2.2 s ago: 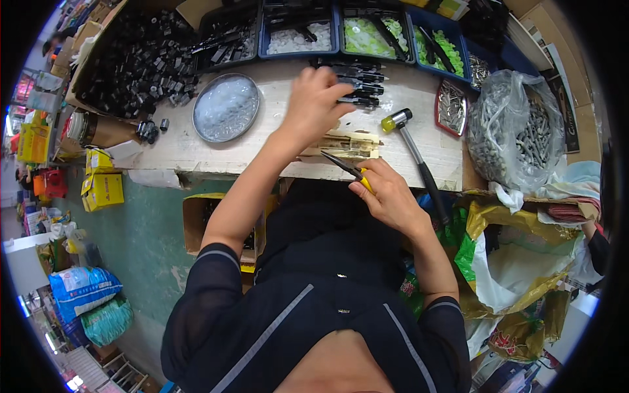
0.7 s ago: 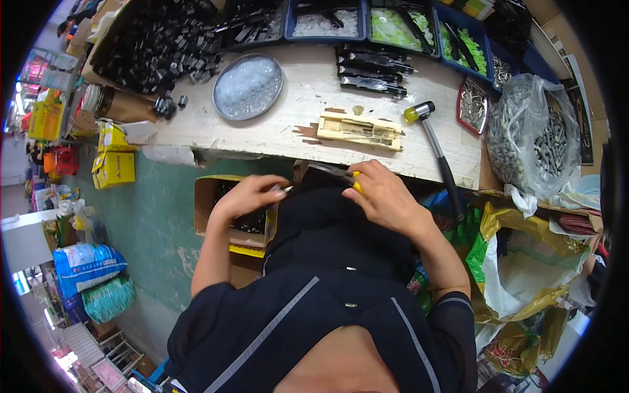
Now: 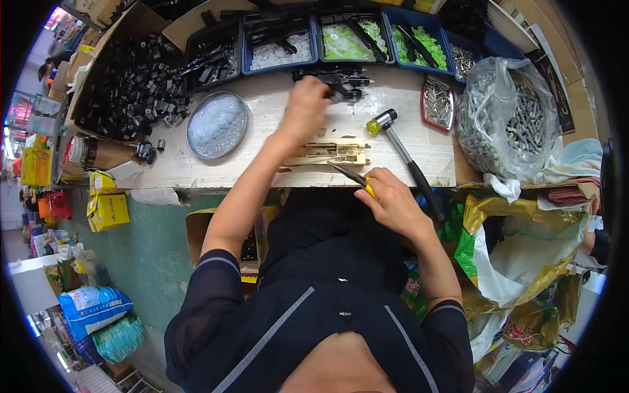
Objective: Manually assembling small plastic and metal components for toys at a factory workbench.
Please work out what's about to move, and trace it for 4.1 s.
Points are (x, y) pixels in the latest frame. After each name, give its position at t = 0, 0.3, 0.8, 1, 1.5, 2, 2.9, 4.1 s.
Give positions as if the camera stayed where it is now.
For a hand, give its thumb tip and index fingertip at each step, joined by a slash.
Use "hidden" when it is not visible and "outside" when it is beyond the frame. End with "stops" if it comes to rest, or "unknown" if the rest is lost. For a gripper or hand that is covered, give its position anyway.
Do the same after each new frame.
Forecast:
yellow-handled needle-nose pliers: (362, 182) (345, 155) (340, 165) (334, 188) (351, 180) (362, 180) (342, 161) (364, 179)
black plastic toy mechanism: (336, 89) (280, 164) (284, 168) (272, 208) hidden hidden hidden hidden
black plastic toy mechanism: (328, 96) (328, 96) (328, 96) (328, 96) (328, 96) (335, 93) (295, 157) hidden
black plastic toy mechanism: (340, 80) (340, 80) (340, 80) (340, 80) (340, 80) (340, 80) (340, 80) (340, 103)
left hand: (327, 103)/(329, 96) (288, 134)/(291, 121) (307, 157)/(308, 143) (289, 179)/(303, 182) (275, 201)/(270, 179) (338, 92)/(336, 80) (313, 153)/(309, 143) (326, 117)/(321, 107)
right hand: (359, 195)/(371, 193) (343, 173)/(350, 167) (338, 182)/(347, 177) (337, 204)/(349, 198) (349, 195)/(360, 191) (357, 195)/(367, 189) (341, 176)/(349, 173) (360, 193)/(367, 184)

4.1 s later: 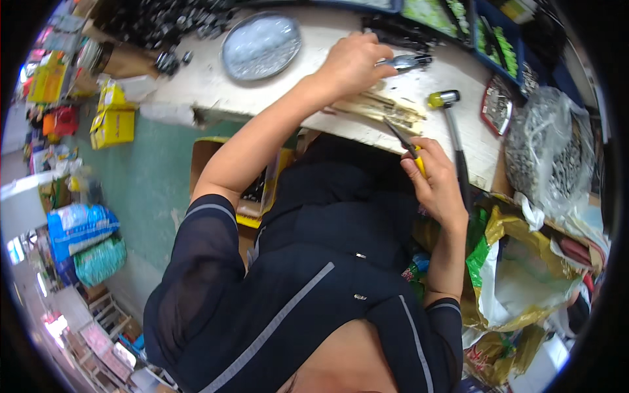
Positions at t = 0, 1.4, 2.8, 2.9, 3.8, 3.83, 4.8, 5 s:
yellow-handled needle-nose pliers: (412, 150) (387, 146) (409, 111) (406, 114) (385, 144) (387, 144) (401, 106) (400, 112)
black plastic toy mechanism: (401, 63) (327, 145) hidden hidden hidden hidden hidden hidden
black plastic toy mechanism: (398, 41) (398, 41) (356, 80) (356, 84) (255, 167) (255, 167) hidden hidden
black plastic toy mechanism: (403, 34) (403, 34) (403, 34) (403, 34) (403, 34) (403, 34) (353, 71) (362, 83)
left hand: (388, 71)/(384, 59) (348, 115)/(357, 129) (369, 80)/(375, 67) (371, 88)/(376, 76) (271, 173)/(267, 149) (273, 172)/(271, 147) (355, 69)/(362, 59) (368, 88)/(370, 73)
right hand: (405, 163)/(413, 156) (383, 163)/(396, 161) (403, 127)/(410, 120) (399, 129)/(406, 121) (381, 163)/(391, 158) (383, 163)/(393, 160) (395, 122)/(399, 116) (393, 127)/(399, 123)

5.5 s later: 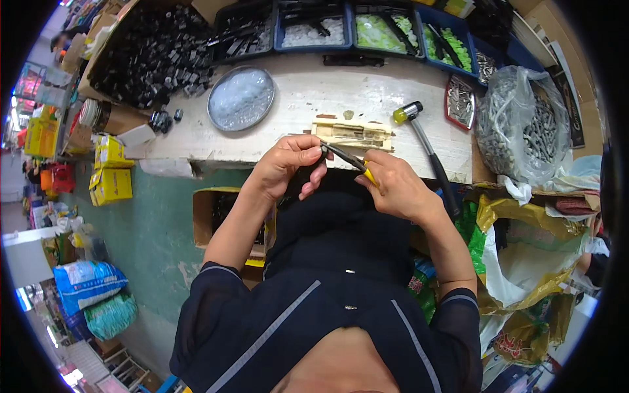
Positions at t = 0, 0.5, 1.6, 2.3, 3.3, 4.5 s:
yellow-handled needle-nose pliers: (358, 165) (367, 162) (375, 134) (364, 168) (462, 156) hidden
black plastic toy mechanism: (354, 61) (354, 61) (323, 118) (310, 178) (237, 208) hidden
left hand: (318, 149)/(329, 156) (271, 201)/(268, 183) (336, 117)/(338, 106) (322, 152)/(335, 158) (245, 214)/(235, 211) (189, 125)/(183, 117)
right hand: (360, 182)/(372, 178) (365, 179)/(372, 172) (373, 151)/(378, 146) (367, 187)/(378, 183) (461, 157)/(470, 164) (432, 112)/(436, 110)

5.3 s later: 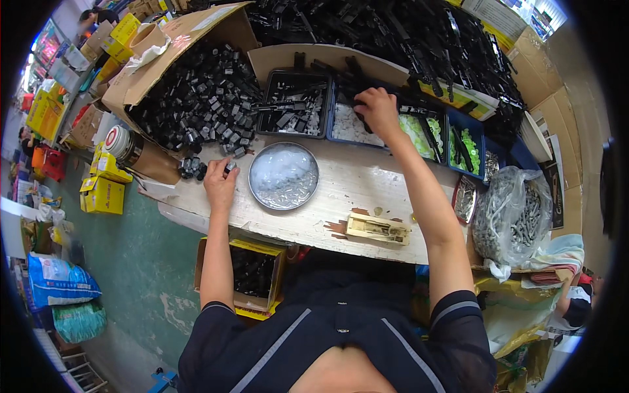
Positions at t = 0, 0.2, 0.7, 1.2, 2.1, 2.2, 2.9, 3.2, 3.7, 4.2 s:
small black and silver block: (230, 167) (230, 167) (232, 167) (260, 199) (361, 223) (363, 223) (358, 224) stops
long black plastic housing: (364, 110) (383, 85) (384, 214) (383, 230) (380, 229) (382, 229) stops
small white plastic gear: hidden hidden hidden hidden hidden hidden hidden hidden (362, 139) (388, 219)
thin metal pin: hidden hidden hidden hidden hidden hidden hidden hidden (471, 192) (397, 215)
left hand: (236, 171)/(229, 158) (235, 171)/(229, 158) (236, 171)/(230, 159) (252, 191)/(260, 180) (357, 216)/(358, 209) (357, 216)/(359, 209) (348, 118)/(340, 108) (348, 118)/(344, 111) (361, 144)/(363, 136) (388, 222)/(392, 204)
right hand: (359, 108)/(358, 100) (381, 95)/(379, 91) (392, 218)/(387, 203) (356, 235)/(355, 214) (381, 230)/(383, 219) (382, 230)/(384, 219) (460, 191)/(460, 190) (462, 199)/(461, 195) (462, 200)/(463, 198) (402, 215)/(402, 215)

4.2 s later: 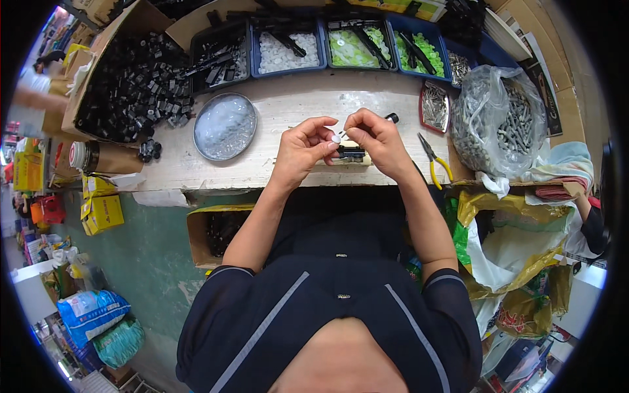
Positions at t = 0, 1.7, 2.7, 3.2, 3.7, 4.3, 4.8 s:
small white plastic gear: (336, 140) (316, 145) hidden hidden hidden hidden hidden
thin metal pin: (343, 133) (319, 147) hidden hidden hidden hidden hidden
pale green plastic gear: hidden hidden hidden (350, 135) (342, 144) (331, 143) (324, 150)
thin metal pin: hidden hidden (387, 129) (355, 130) (346, 140) (333, 144) hidden
left hand: (336, 143)/(337, 123) (316, 149)/(318, 139) (348, 52)/(349, 50) (347, 140)/(353, 131) (337, 148)/(342, 140) (323, 142)/(327, 139) (318, 152)/(317, 136)
right hand: (349, 131)/(350, 131) (329, 149)/(326, 147) (390, 128)/(392, 126) (357, 121)/(356, 124) (348, 136)/(350, 137) (336, 140)/(336, 136) (337, 152)/(338, 149)

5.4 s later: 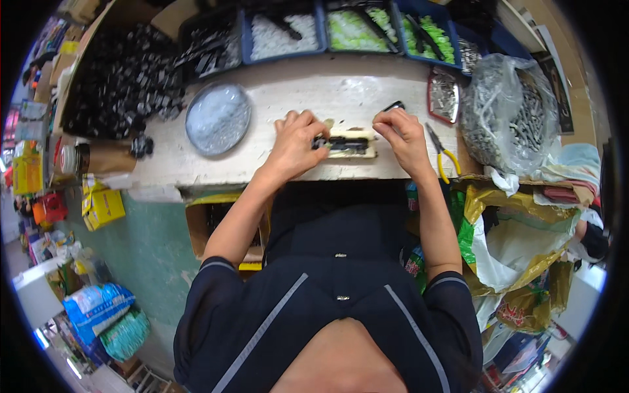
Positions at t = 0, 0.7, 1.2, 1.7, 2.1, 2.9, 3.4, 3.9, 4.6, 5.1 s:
bright green plastic gear: hidden hidden (387, 85) (353, 129) (349, 130) (330, 141) stops
thin metal pin: hidden hidden (417, 112) (363, 123) (352, 127) (331, 142) hidden hidden hidden hidden
left hand: (322, 152)/(324, 137) (404, 41)/(405, 41) (389, 78)/(394, 71) (350, 132)/(353, 120) (341, 136)/(342, 127) (322, 149)/(320, 141) (326, 152)/(326, 146) (329, 150)/(328, 142) (322, 144)/(323, 132) (229, 46)/(226, 43)
right hand: (375, 127)/(378, 125) (415, 126)/(418, 127) (425, 108)/(423, 109) (372, 110)/(369, 116) (353, 120)/(351, 124) (344, 148)/(346, 143) (341, 146)/(339, 144) (366, 129)/(365, 126) (511, 123)/(513, 120) (502, 119)/(506, 116)

